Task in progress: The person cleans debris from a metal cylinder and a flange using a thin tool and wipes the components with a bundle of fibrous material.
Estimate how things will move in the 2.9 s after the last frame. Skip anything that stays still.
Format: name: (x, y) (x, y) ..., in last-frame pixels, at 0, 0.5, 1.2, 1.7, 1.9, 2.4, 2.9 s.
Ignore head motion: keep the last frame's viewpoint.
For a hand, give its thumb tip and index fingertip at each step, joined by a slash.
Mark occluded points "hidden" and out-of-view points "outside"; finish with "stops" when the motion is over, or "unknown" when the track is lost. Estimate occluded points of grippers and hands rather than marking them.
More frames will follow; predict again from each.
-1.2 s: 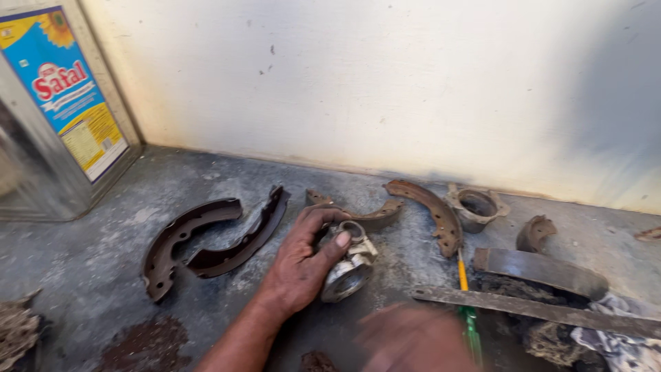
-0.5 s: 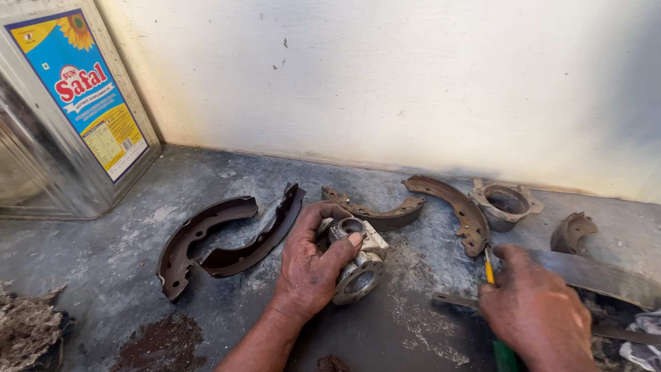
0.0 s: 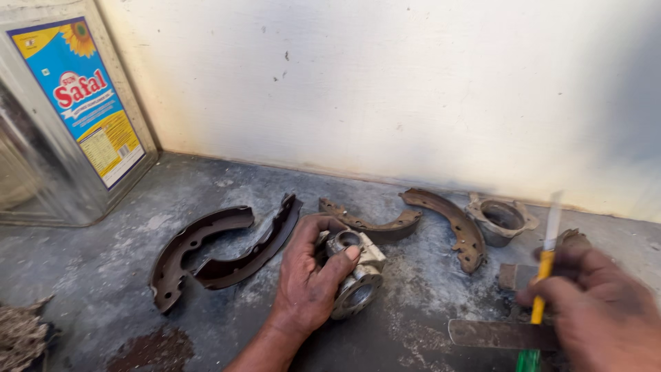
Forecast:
silver metal cylinder housing: (356, 274) (362, 270) (368, 266) (369, 266) (371, 266) (367, 266) (371, 271)
thin yellow-handled knife: (545, 263) (503, 258) (395, 298) (384, 297) (391, 298) (389, 291) (396, 298)
long flat metal blade: (537, 337) (572, 347) stops
left hand: (352, 249)/(344, 232) (363, 244)/(356, 218) (377, 251)/(364, 222) (379, 251)/(366, 220) (378, 250)/(365, 221) (375, 252)/(363, 224) (374, 258)/(365, 231)
right hand: (541, 276)/(547, 257) (504, 279)/(500, 258) (424, 334)/(410, 293) (417, 343)/(399, 297) (418, 339)/(403, 294) (419, 338)/(403, 298) (419, 326)/(409, 301)

